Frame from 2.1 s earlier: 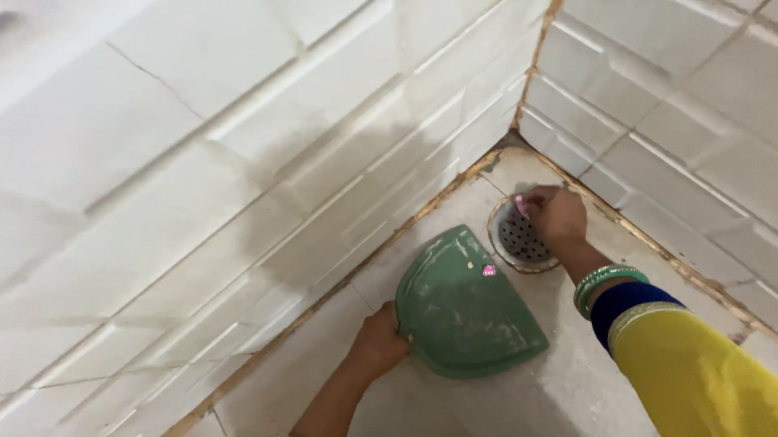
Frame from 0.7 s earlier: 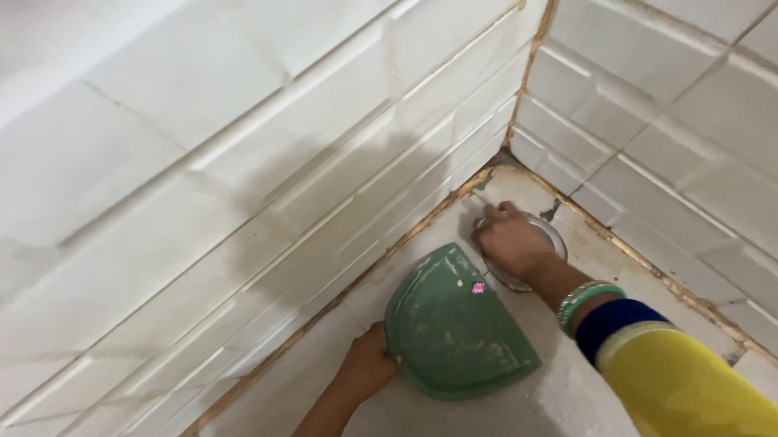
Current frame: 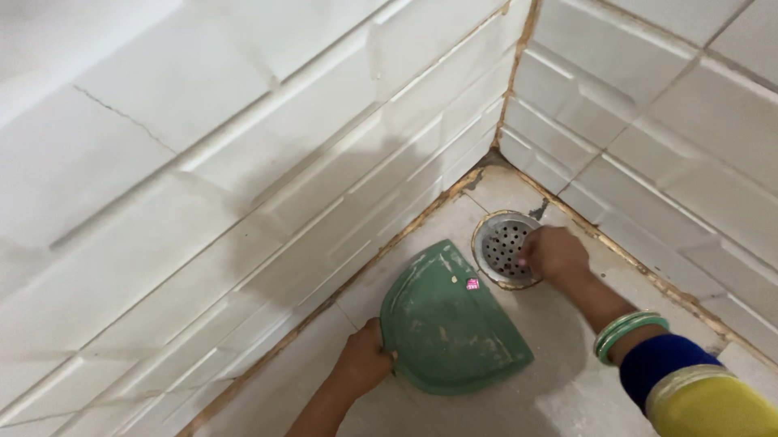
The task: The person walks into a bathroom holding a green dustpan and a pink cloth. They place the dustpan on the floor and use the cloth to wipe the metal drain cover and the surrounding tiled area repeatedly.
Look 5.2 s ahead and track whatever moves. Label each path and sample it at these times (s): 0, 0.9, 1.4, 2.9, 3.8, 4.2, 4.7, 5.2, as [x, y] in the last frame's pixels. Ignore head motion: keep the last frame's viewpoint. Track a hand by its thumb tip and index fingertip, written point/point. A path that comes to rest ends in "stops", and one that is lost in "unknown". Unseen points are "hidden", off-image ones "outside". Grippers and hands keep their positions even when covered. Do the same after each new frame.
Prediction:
small crumpled pink cloth: [521, 261] [573, 242] [521, 267] [416, 344] stops
right hand: [530, 259]/[528, 257] [577, 233]/[573, 227] [527, 262]/[519, 254] [447, 310]/[439, 305] [517, 284]/[519, 279] [520, 269]/[525, 266] [451, 334]/[452, 319] [504, 319]/[479, 295]

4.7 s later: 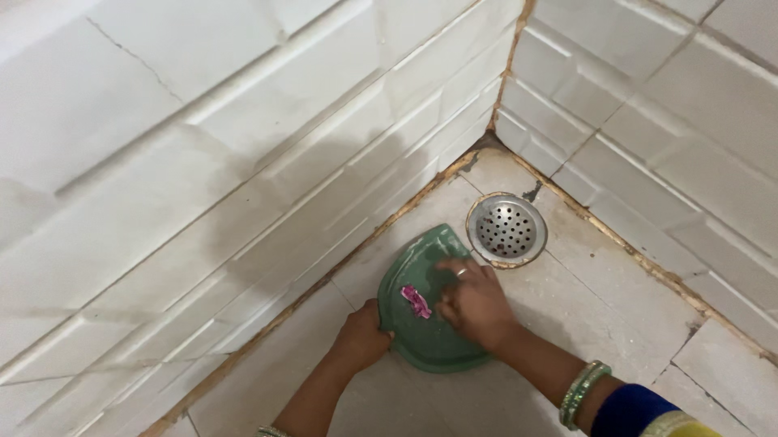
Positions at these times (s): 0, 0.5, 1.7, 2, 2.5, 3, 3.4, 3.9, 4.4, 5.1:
right hand: [445, 306]/[445, 292] [496, 291]/[472, 268] [543, 256]/[537, 242] [544, 245]/[540, 228] [532, 275]/[535, 257] [514, 254]/[519, 255] [458, 297]/[444, 283] [544, 247]/[547, 249] [527, 259]/[533, 257] [448, 308]/[444, 298]

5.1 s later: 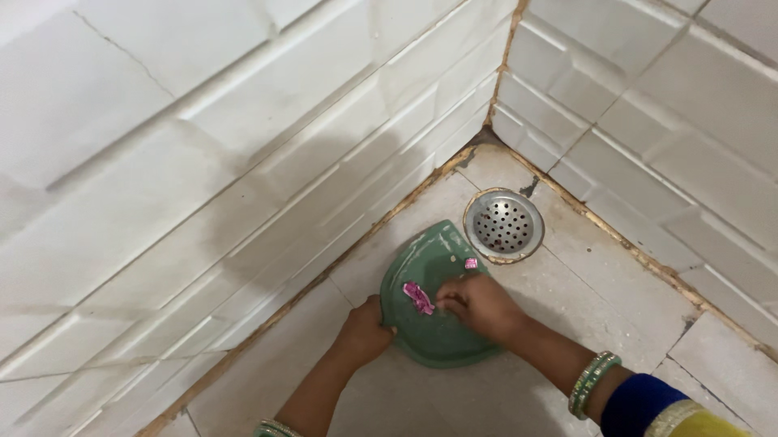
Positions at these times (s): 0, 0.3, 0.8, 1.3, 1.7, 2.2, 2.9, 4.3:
green plastic dustpan: [446, 300] [446, 300] [446, 300] [446, 301] [446, 301] [447, 300] [439, 294] [417, 283]
left hand: [393, 327]/[388, 305] [392, 328]/[384, 309] [395, 327]/[385, 307] [393, 328]/[384, 309] [393, 329]/[386, 309] [394, 327]/[386, 308] [389, 322]/[383, 303] [362, 315]/[350, 291]
right hand: [444, 303]/[440, 294] [499, 266]/[485, 251] [550, 271]/[531, 245] [524, 260]/[524, 241] [530, 243]/[535, 225] [462, 278]/[460, 280] [457, 294]/[451, 285] [557, 243]/[549, 242]

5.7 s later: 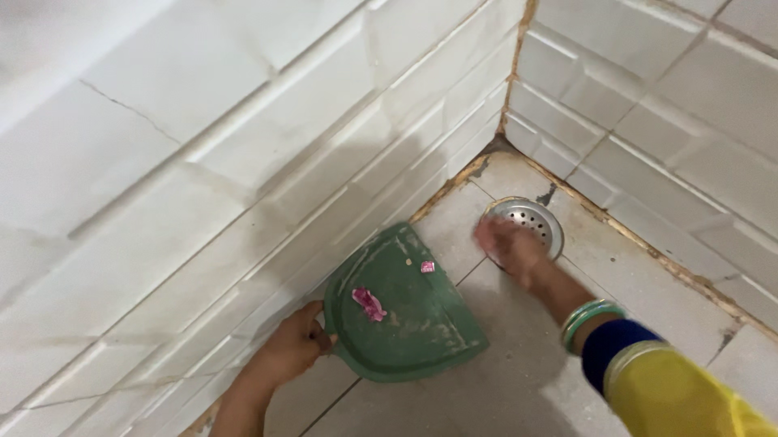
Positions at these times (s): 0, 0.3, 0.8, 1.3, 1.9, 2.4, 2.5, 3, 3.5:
green plastic dustpan: [399, 308] [399, 311] [418, 305] [430, 301] stops
left hand: [334, 340]/[332, 310] [337, 341]/[337, 294] [363, 336]/[358, 307] [376, 331]/[374, 310] stops
right hand: [492, 212]/[480, 218] [530, 222]/[522, 228] [517, 283]/[517, 266] [516, 276]/[513, 272] [509, 270]/[515, 258] [515, 260]/[516, 253] [519, 254]/[522, 249] [510, 267]/[515, 259] [516, 266]/[515, 254]

